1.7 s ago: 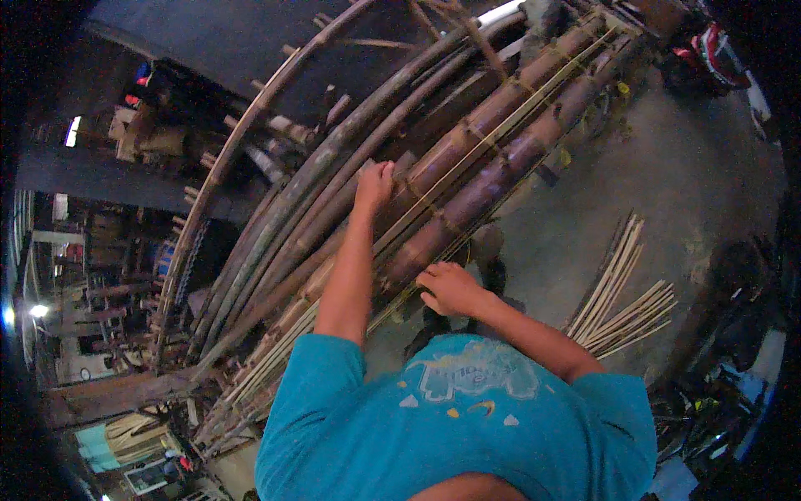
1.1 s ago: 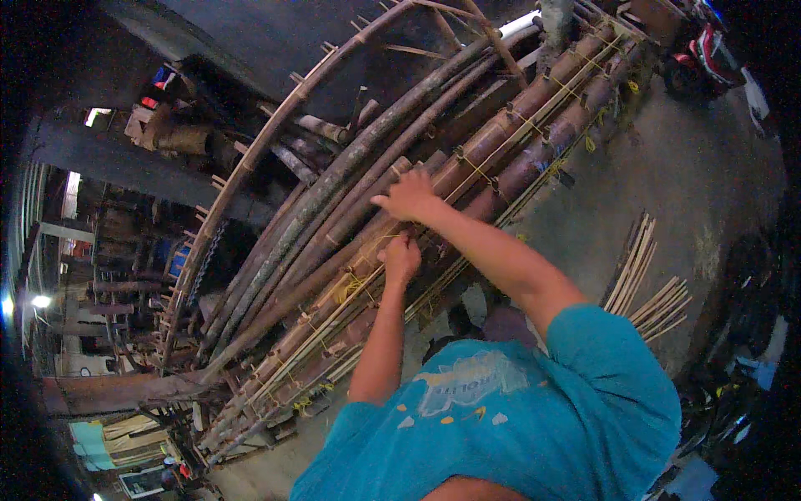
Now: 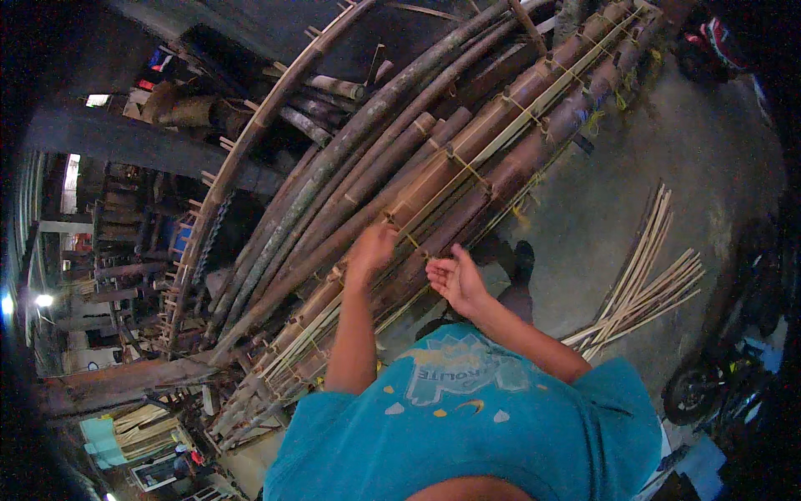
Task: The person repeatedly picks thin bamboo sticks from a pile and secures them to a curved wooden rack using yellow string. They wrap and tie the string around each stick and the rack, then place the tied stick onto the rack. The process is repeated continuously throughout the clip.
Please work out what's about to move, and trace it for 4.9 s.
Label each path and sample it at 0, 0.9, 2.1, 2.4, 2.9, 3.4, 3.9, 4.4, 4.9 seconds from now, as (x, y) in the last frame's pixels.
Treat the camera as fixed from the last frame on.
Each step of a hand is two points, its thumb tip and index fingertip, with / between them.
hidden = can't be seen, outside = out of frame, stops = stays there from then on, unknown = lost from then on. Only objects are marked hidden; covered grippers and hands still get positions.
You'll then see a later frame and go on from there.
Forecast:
yellow string: (407, 234) (296, 242) (362, 293) (387, 258) (314, 321) (361, 302) (354, 288) stops
yellow string: hidden hidden hidden hidden hidden hidden (315, 329) (283, 343) (317, 334)
left hand: (391, 222)/(385, 224) (402, 236)/(404, 230) (344, 290)/(345, 288) (350, 288)/(348, 277) (345, 282)/(350, 279) (317, 240)/(320, 240) (265, 303)/(265, 297) (317, 322)/(317, 319) (282, 288)/(291, 288)
right hand: (441, 257)/(425, 268) (347, 217)/(355, 207) (399, 311)/(385, 316) (287, 300)/(301, 293) (314, 337)/(324, 329) (389, 343)/(396, 343) (368, 355)/(355, 362) (276, 311)/(288, 306) (329, 379)/(339, 378)

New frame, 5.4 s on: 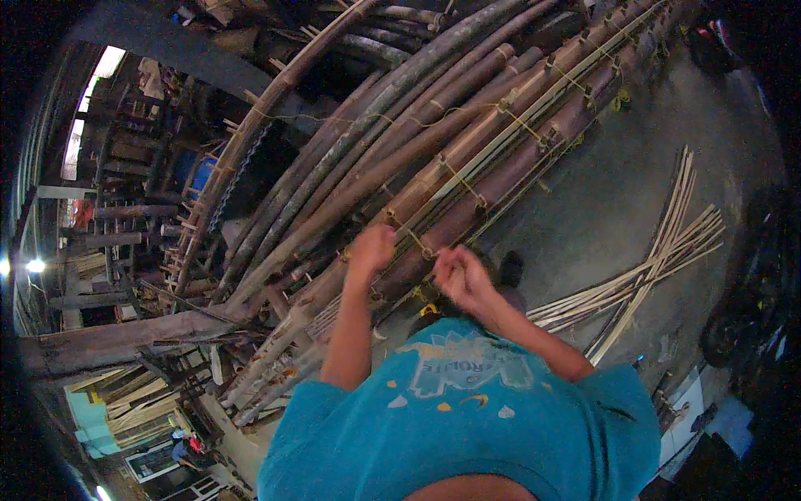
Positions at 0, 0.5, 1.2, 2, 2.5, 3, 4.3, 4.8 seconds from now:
long thin bamboo strip: hidden hidden hidden hidden hidden hidden (729, 243) (752, 177)
yellow string: (411, 235) (354, 260) (410, 235) (410, 224) hidden hidden hidden hidden
yellow string: hidden hidden hidden (334, 280) (362, 277) hidden hidden hidden
left hand: (396, 228)/(382, 227) (400, 235)/(394, 231) (367, 187)/(364, 188) (359, 273)/(359, 266) (329, 218)/(332, 217) (520, 161)/(511, 158) (603, 281)/(595, 277) (594, 204)/(595, 211)
right hand: (452, 253)/(438, 257) (352, 210)/(361, 221) (410, 311)/(413, 301) (315, 263)/(331, 270) (386, 335)/(401, 336) (544, 277)/(539, 280) (704, 274)/(702, 276) unknown

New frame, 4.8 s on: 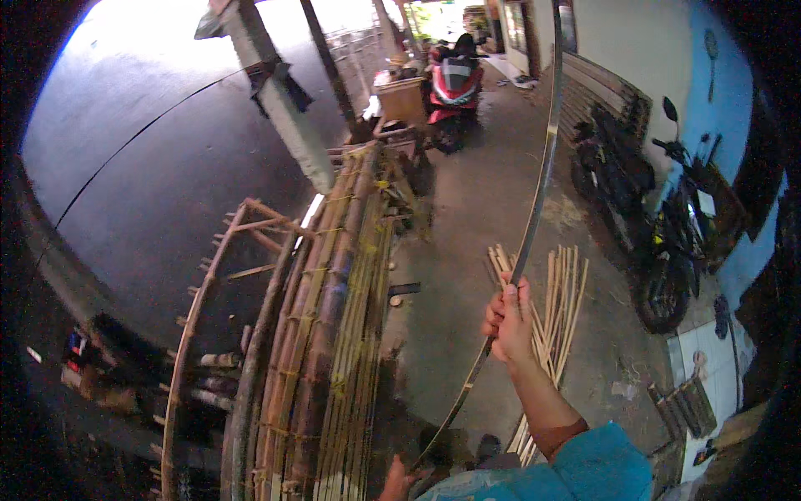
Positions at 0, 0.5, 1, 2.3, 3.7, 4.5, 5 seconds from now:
long thin bamboo strip: (516, 278) (436, 333) (330, 342) (321, 237) (334, 208) (342, 181) (344, 205)
left hand: (402, 455)/(412, 455) (310, 482)/(313, 478) (261, 488)/(260, 486) (264, 404)/(266, 414) (285, 299)/(283, 308) (345, 193)/(344, 201) (346, 196)/(342, 202)
right hand: (515, 288)/(508, 280) (449, 263)/(439, 276) (289, 326)/(288, 313) (321, 217)/(319, 218) (340, 144)/(340, 141) (354, 150)/(352, 148) (367, 161)/(373, 172)

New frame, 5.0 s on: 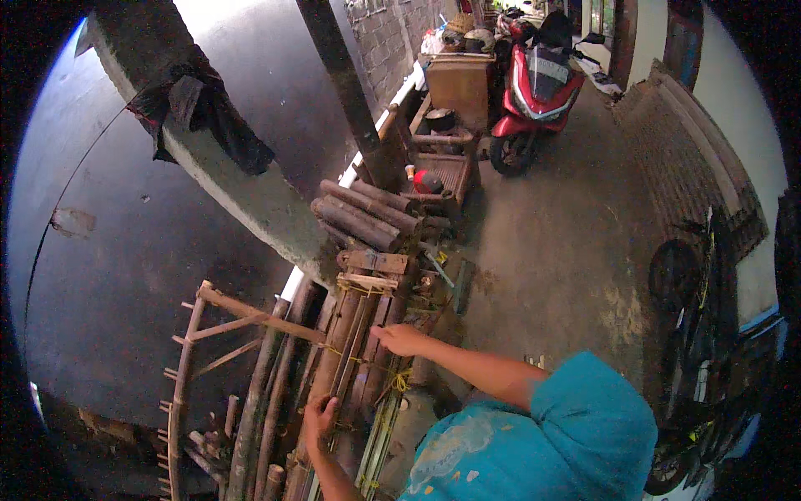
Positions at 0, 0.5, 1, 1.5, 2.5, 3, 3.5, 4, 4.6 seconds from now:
long thin bamboo strip: (330, 420) (334, 402) (330, 416) (329, 429) (319, 438) (324, 421) (336, 391) (330, 409) (345, 383)
yellow string: (348, 356) (366, 375) (370, 379) (373, 397) (321, 439) (369, 366) (346, 356) stops
yellow string: hidden hidden hidden (366, 293) (366, 293) (366, 293) (366, 293) (322, 338) (411, 319)
left hand: (334, 400)/(329, 397) (337, 380)/(332, 378) (344, 381)/(341, 376) (357, 367)/(354, 368) (352, 365)/(346, 361) (348, 365)/(349, 365) (319, 335)/(316, 339) (370, 308)/(363, 307) (367, 308)/(367, 306)
right hand: (374, 335)/(385, 344) (387, 380)/(397, 386) (385, 386)/(391, 397) (347, 345)/(351, 354) (290, 411)/(279, 391) (390, 400)/(402, 396) (406, 357)/(403, 356) (344, 319)/(340, 318) (424, 331)/(433, 328)

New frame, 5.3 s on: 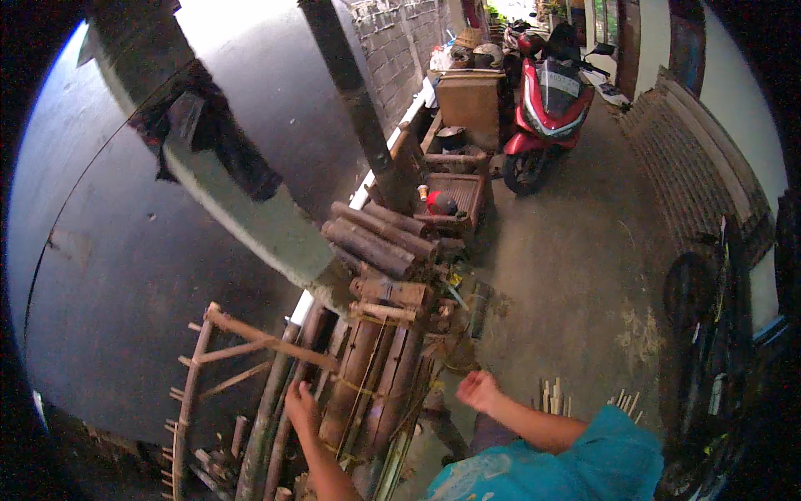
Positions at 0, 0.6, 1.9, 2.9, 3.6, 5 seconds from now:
long thin bamboo strip: (348, 426) outside outside outside outside outside
yellow string: (340, 453) (311, 500) (362, 411) stops
yellow string: hidden hidden (334, 498) (328, 498) outside outside
left hand: (303, 385)/(298, 381) (344, 449)/(336, 446) (309, 492)/(306, 488) (274, 473)/(281, 471) outside outside
right hand: (471, 374)/(466, 383) (306, 493)/(310, 489) outside outside outside outside

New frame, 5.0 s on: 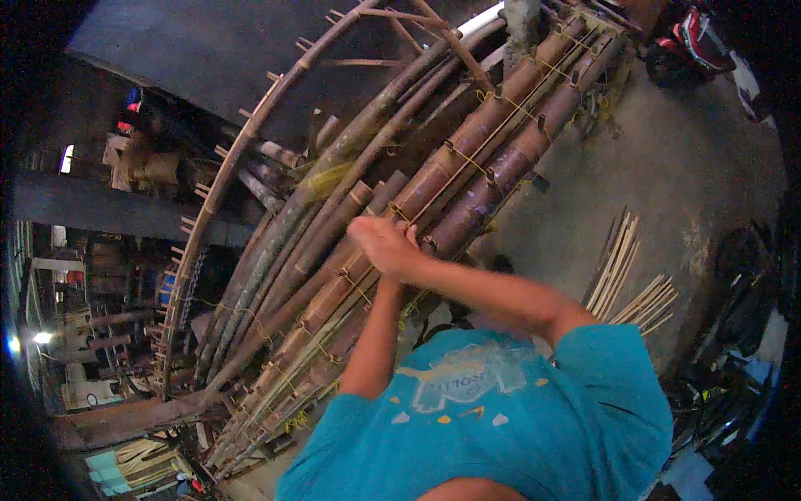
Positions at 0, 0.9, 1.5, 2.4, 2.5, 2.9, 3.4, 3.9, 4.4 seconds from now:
long thin bamboo strip: (369, 272) (391, 251) (375, 270) (344, 297) (344, 297) (329, 316) (316, 326) (286, 359) (286, 359)
yellow string: (357, 288) (303, 328) (269, 354) (359, 295) (357, 293) (347, 295) stops
yellow string: hidden hidden hidden hidden hidden (341, 337) (261, 332) (336, 344) (367, 322)
left hand: (409, 236)/(406, 229) (380, 177)/(379, 177) (371, 285)/(372, 273) (336, 230)/(339, 232) (334, 241)/(338, 246) (329, 320)/(323, 311) (318, 322)/(326, 318) (295, 282)/(295, 281) (323, 270)/(318, 264)
right hand: (355, 238)/(358, 243) (435, 298)/(437, 291) (295, 326)/(294, 319) (382, 347)/(382, 340) (366, 370)/(359, 358) (298, 344)/(297, 348) (316, 396)/(336, 394) (499, 356)/(485, 368) (477, 408)/(466, 416)

